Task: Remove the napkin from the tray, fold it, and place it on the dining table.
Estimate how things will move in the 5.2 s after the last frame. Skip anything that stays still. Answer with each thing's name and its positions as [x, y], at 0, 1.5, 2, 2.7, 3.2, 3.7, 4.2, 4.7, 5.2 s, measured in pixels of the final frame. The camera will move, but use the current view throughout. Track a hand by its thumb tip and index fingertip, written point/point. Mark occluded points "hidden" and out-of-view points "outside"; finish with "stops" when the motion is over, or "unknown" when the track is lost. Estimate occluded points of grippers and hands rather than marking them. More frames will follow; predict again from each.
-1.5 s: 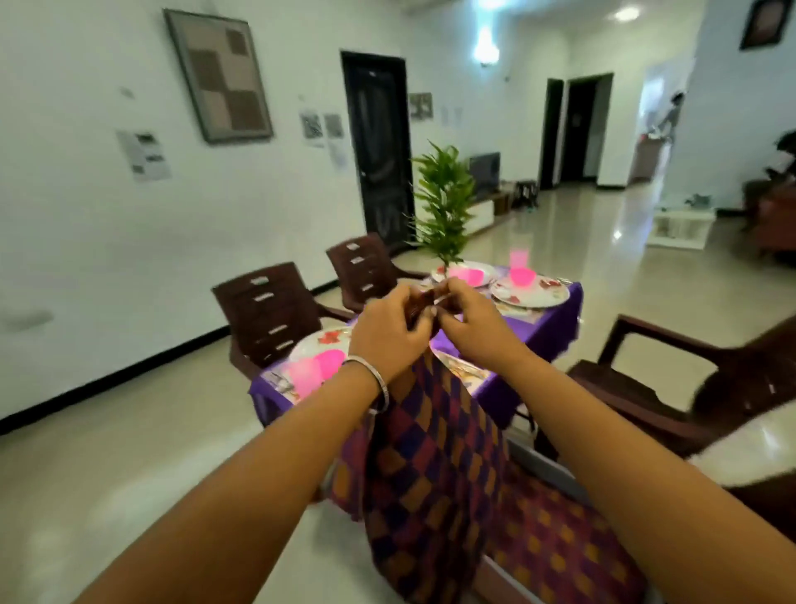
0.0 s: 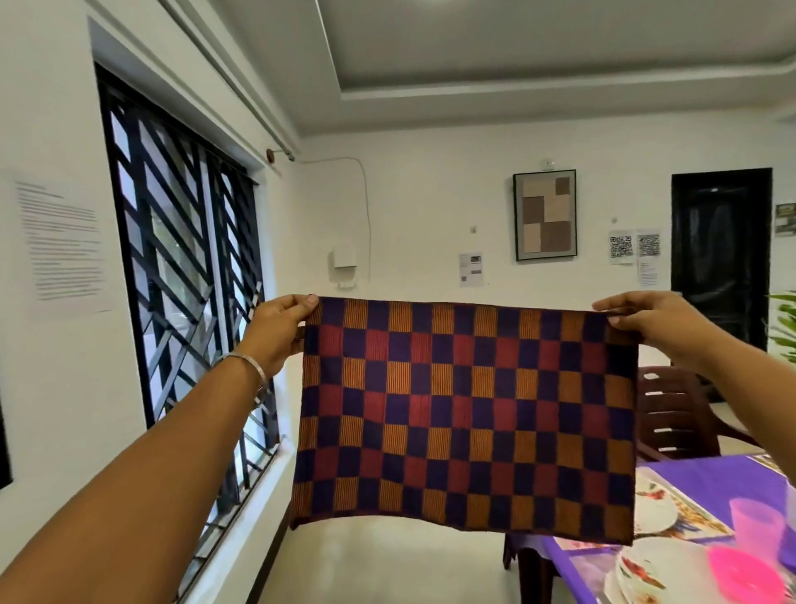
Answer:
purple, orange and red checkered napkin: [466, 417] [510, 484] [428, 458] [452, 480] [453, 529] [481, 436] [481, 433] [478, 463] [489, 485]
left hand: [318, 296]/[323, 303] [460, 335]/[467, 323] [394, 339]/[397, 331] [382, 357]/[384, 352] [455, 326]/[488, 381] [421, 421]/[426, 431] [380, 361]/[382, 362] [471, 389]/[465, 387] [483, 395]/[488, 387]
right hand: [614, 322]/[593, 310] [491, 344]/[490, 355] [510, 396]/[544, 407] [487, 378]/[464, 374] [455, 355]/[450, 347] [524, 326]/[523, 320] [567, 353]/[567, 346] [489, 394]/[505, 388] [500, 403]/[490, 391]

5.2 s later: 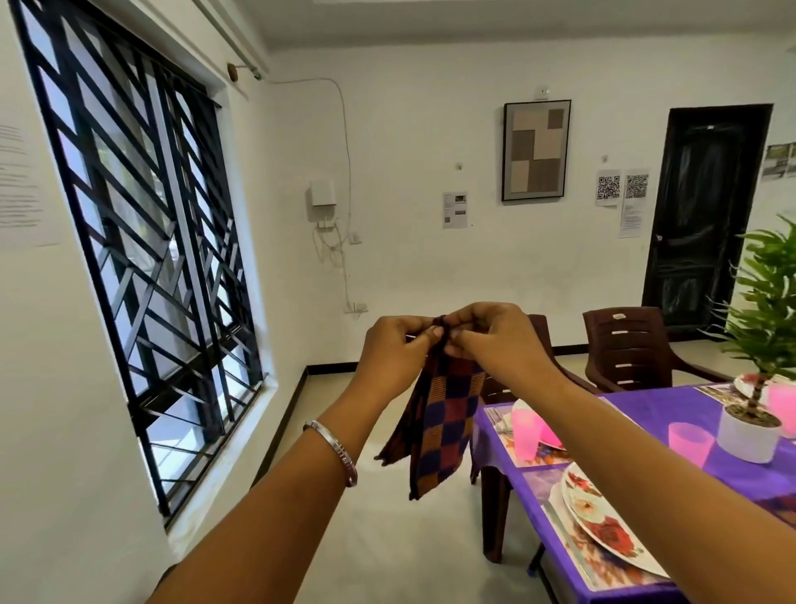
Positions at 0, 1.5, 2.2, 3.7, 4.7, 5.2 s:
purple, orange and red checkered napkin: [438, 411] [367, 327] [395, 299] [510, 292] [582, 365] [630, 393]
left hand: [438, 327]/[444, 320] [348, 320]/[347, 303] [375, 291]/[380, 281] [485, 275]/[489, 269] [558, 344]/[566, 343] [594, 372]/[612, 365]
right hand: [453, 334]/[444, 323] [377, 309]/[372, 304] [407, 292]/[400, 286] [494, 282]/[509, 274] [567, 351]/[578, 352] [613, 381]/[643, 376]

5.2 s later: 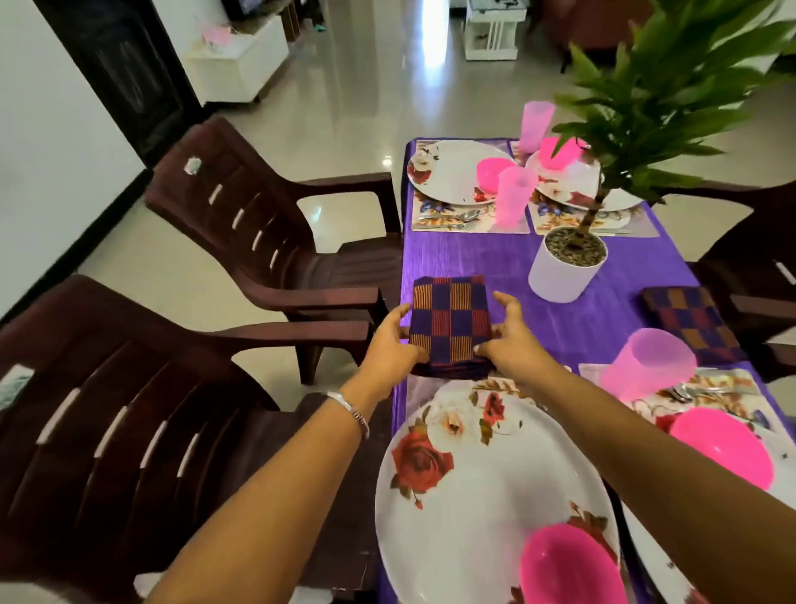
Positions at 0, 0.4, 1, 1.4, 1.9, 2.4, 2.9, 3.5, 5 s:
purple, orange and red checkered napkin: [449, 324] [442, 309] [438, 310] [438, 318] stops
purple, orange and red checkered napkin: hidden hidden hidden outside outside outside [784, 490] [788, 499] hidden
left hand: [428, 359]/[415, 309] [422, 330]/[414, 295] [429, 322]/[424, 304] [645, 355]/[665, 344] outside outside outside outside unknown
right hand: [476, 350]/[492, 296] [462, 325]/[465, 296] [464, 323]/[469, 307] [670, 365]/[651, 353] outside outside outside outside unknown

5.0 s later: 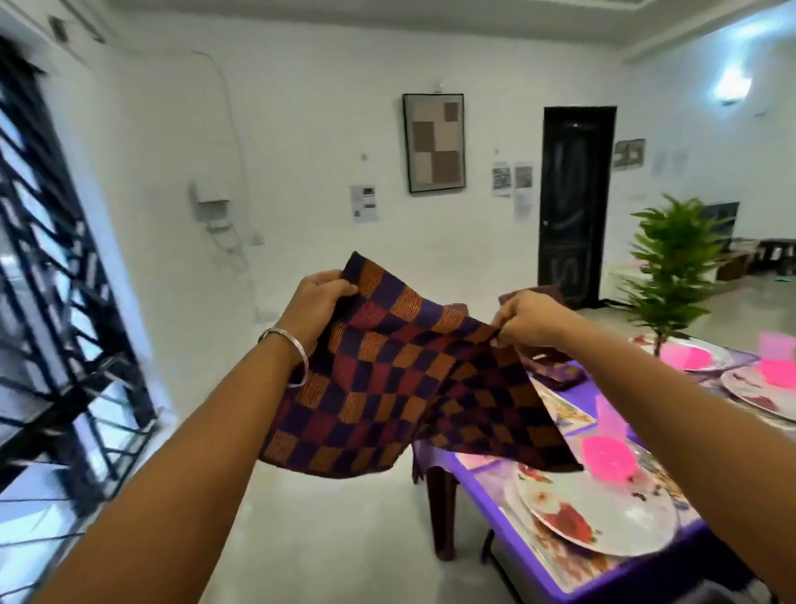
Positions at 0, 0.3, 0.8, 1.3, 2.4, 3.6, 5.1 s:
purple, orange and red checkered napkin: [404, 380] [341, 410] [348, 417] [367, 404] [342, 414] [313, 400] [268, 445]
left hand: [356, 290]/[365, 294] [258, 308]/[264, 303] [262, 403]/[264, 391] [298, 388]/[292, 388] [263, 352]/[256, 353] [207, 339]/[195, 333] [193, 394]/[209, 399]
right hand: [497, 343]/[491, 341] [419, 299]/[421, 314] [376, 322]/[343, 339] [364, 316]/[341, 328] [375, 322]/[381, 323] [328, 306]/[305, 309] [288, 368]/[284, 371]

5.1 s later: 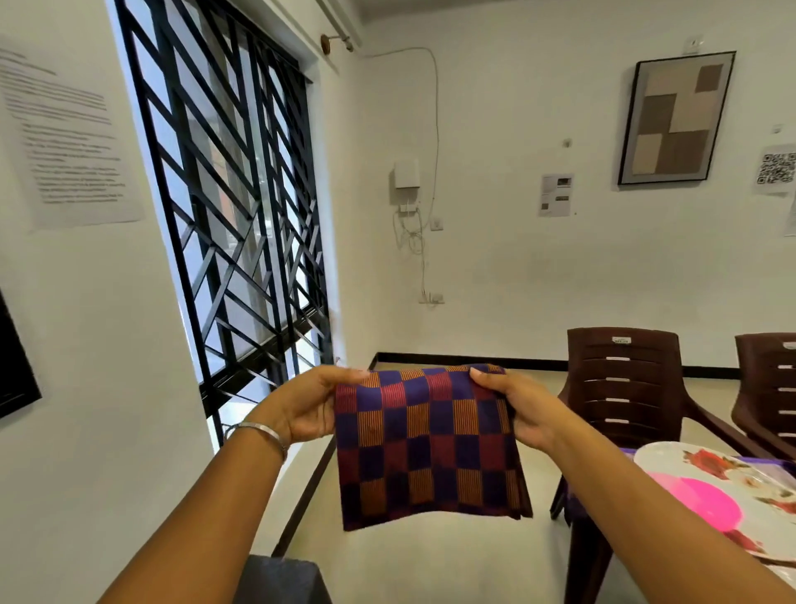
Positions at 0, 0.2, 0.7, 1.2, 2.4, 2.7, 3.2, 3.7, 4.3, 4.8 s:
purple, orange and red checkered napkin: [429, 445] [421, 457] [415, 450] [414, 456] [480, 434] [516, 421] [538, 422] [524, 530] [426, 393] [423, 369]
left hand: [381, 382]/[391, 388] [361, 418]/[378, 395] [351, 401]/[350, 380] [351, 407]/[347, 390] [386, 382]/[396, 380] [398, 378]/[422, 380] [468, 438]/[457, 347] [487, 455]/[509, 353] [397, 332]/[401, 338] [401, 325]/[411, 334]
right hand: [467, 378]/[461, 377] [473, 411]/[461, 388] [474, 396]/[479, 390] [479, 396]/[472, 393] [543, 380]/[545, 379] [580, 359]/[574, 353] [594, 403]/[579, 373] [503, 420]/[496, 408] [460, 317]/[448, 315] [436, 351]/[431, 343]

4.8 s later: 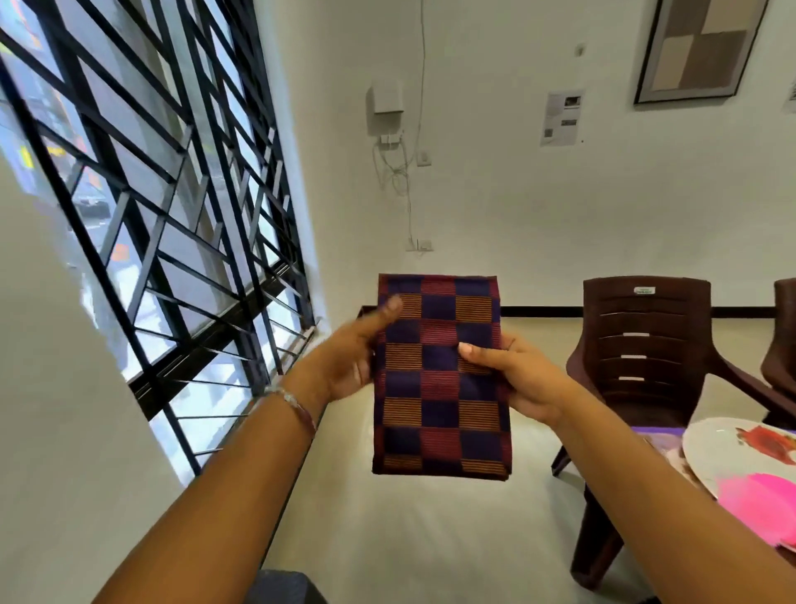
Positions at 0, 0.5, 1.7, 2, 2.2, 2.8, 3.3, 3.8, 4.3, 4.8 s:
purple, orange and red checkered napkin: [440, 376] [451, 343] [457, 251] [489, 228] [506, 222] [568, 218] [660, 221] [756, 214] outside outside
left hand: [405, 310]/[418, 319] [428, 337]/[428, 323] [443, 244]/[446, 240] [476, 226]/[478, 220] [496, 216]/[497, 217] [562, 207]/[567, 218] [649, 219]/[660, 217] [757, 208]/[767, 218] outside outside
right hand: [460, 349]/[451, 333] [468, 333]/[462, 319] [476, 246]/[474, 241] [506, 219]/[500, 219] [525, 218]/[518, 214] [585, 218]/[580, 213] [658, 222]/[672, 224] [753, 206]/[750, 211] outside outside

